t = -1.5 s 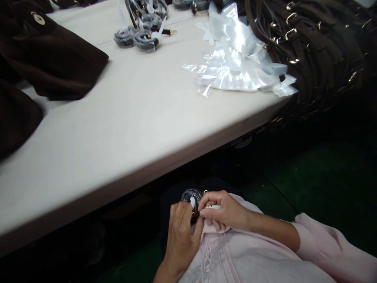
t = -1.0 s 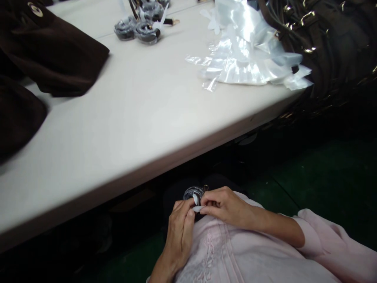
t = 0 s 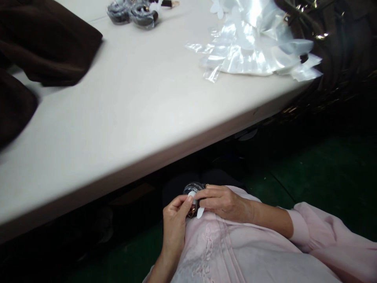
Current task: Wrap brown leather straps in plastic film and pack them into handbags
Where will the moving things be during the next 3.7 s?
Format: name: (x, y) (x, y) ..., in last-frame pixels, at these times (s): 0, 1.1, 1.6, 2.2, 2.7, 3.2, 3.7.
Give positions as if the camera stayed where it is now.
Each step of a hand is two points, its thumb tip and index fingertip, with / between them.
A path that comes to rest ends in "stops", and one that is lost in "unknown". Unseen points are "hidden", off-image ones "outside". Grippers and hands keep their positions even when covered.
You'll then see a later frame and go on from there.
coiled strap in plastic film with white tie: (194, 197) (193, 195) (192, 198) (192, 201) (190, 195) (189, 190) (194, 193)
left hand: (193, 197)/(194, 201) (199, 209)/(207, 205) (189, 197)/(193, 198) (192, 207)/(194, 199) unknown
right hand: (204, 205)/(200, 212) (195, 193)/(199, 199) (193, 194)/(196, 199) (200, 198)/(198, 202) unknown

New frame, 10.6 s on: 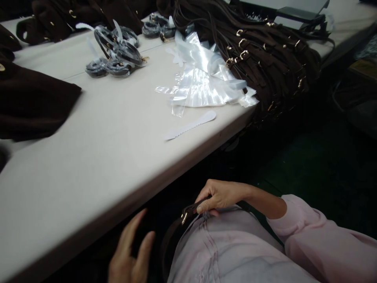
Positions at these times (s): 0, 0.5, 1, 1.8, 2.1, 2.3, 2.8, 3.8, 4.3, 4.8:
brown leather strap with gold buckle: (186, 214) (185, 222) (171, 214) (172, 206) (177, 210) (181, 208) (194, 207) (177, 207) (179, 214) (180, 207)
left hand: (161, 232)/(159, 209) (171, 231)/(176, 222) (165, 235)/(162, 220) (163, 230)/(169, 224) (168, 231)/(174, 231) (172, 227)/(178, 237) (183, 220)/(187, 218) (174, 169)/(184, 175) (167, 229)/(177, 247) (173, 216)/(175, 212)
right hand: (198, 214)/(195, 216) (207, 213)/(195, 211) (202, 202)/(200, 217) (208, 193)/(205, 194) (207, 186)/(199, 186) (205, 178)/(201, 179) (199, 172)/(197, 177) (178, 240)/(178, 235) (185, 193)/(184, 196) (183, 201)/(182, 200)

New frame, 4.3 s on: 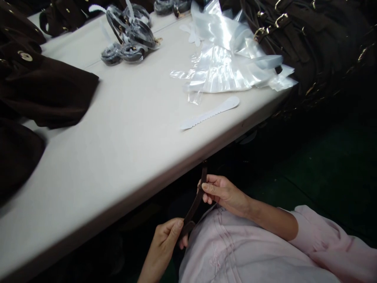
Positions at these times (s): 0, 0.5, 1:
brown leather strap with gold buckle: (195, 204) (196, 198) (198, 197)
left hand: (184, 217)/(192, 235) (190, 206)/(191, 203) (193, 206)/(192, 200)
right hand: (202, 186)/(200, 188) (200, 193)/(198, 192) (201, 193)/(201, 193)

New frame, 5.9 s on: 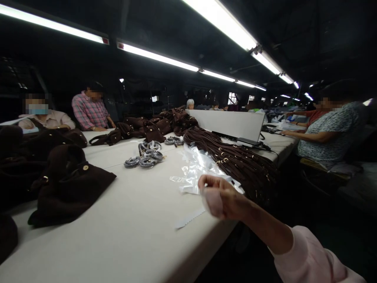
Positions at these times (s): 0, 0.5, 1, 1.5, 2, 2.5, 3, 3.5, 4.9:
clear plastic film sleeve: (213, 200) (203, 264) (198, 260) (203, 264) (199, 282) outside (211, 258) (211, 255) (210, 263)
right hand: (204, 190)/(203, 190) outside outside outside outside outside outside outside outside

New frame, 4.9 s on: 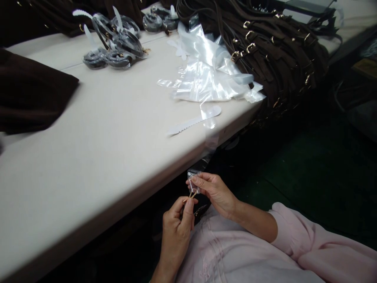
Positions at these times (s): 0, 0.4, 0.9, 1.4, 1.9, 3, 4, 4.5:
brown leather strap with gold buckle: (190, 204) (192, 203) (188, 197) (190, 194) (196, 193) (192, 194) (195, 195) (198, 195)
clear plastic film sleeve: (204, 161) (198, 166) (195, 168) (200, 160) (205, 161) (198, 174) stops
left hand: (193, 200)/(196, 203) (197, 203)/(202, 211) (191, 197)/(198, 210) (190, 209)/(194, 212) (195, 207)/(200, 207) (195, 199)/(195, 200) (194, 202)/(195, 197) (198, 206)/(200, 195)
right hand: (193, 177)/(189, 181) (190, 185)/(188, 189) (188, 193)/(187, 195) (197, 179)/(192, 180) (203, 174)/(199, 173) (202, 189)/(196, 183) (202, 191)/(199, 192) (203, 191)/(195, 190)

